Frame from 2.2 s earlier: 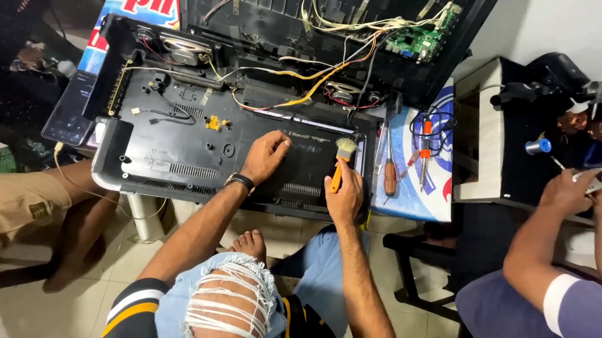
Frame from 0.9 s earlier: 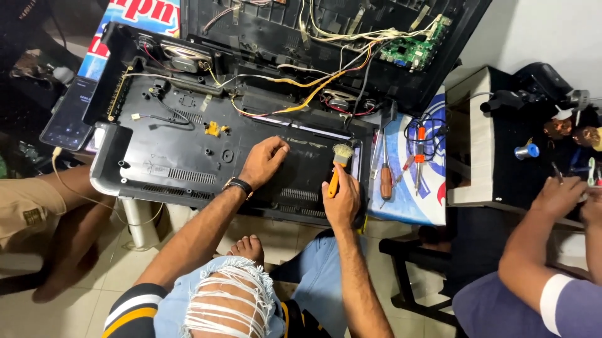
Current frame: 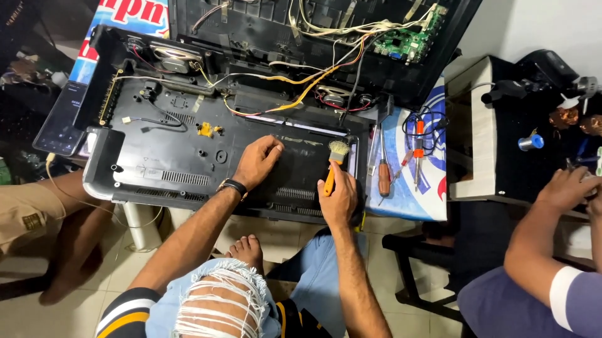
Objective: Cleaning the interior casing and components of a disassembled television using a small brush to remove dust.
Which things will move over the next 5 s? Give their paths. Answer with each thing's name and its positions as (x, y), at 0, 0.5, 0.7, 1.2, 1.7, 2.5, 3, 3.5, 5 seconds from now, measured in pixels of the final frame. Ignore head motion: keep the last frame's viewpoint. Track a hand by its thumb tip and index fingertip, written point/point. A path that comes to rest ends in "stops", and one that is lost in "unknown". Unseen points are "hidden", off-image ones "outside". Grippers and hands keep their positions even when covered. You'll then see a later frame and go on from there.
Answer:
left hand: (280, 149)/(281, 151) (279, 148)/(280, 151) (279, 149)/(280, 151) (279, 148)/(280, 150) (279, 149)/(280, 150) (280, 150)/(280, 151) (280, 150)/(280, 151) (281, 150)/(280, 152) (291, 144)/(279, 148)

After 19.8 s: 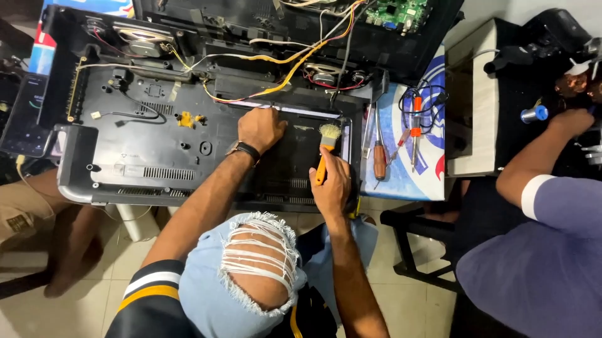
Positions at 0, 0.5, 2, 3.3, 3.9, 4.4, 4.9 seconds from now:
small paintbrush with orange handle: (325, 153) (326, 154) (325, 155) (308, 150) stops
right hand: (311, 170)/(320, 147) (311, 170)/(321, 148) (311, 171)/(321, 147) (305, 192)/(310, 157) unknown

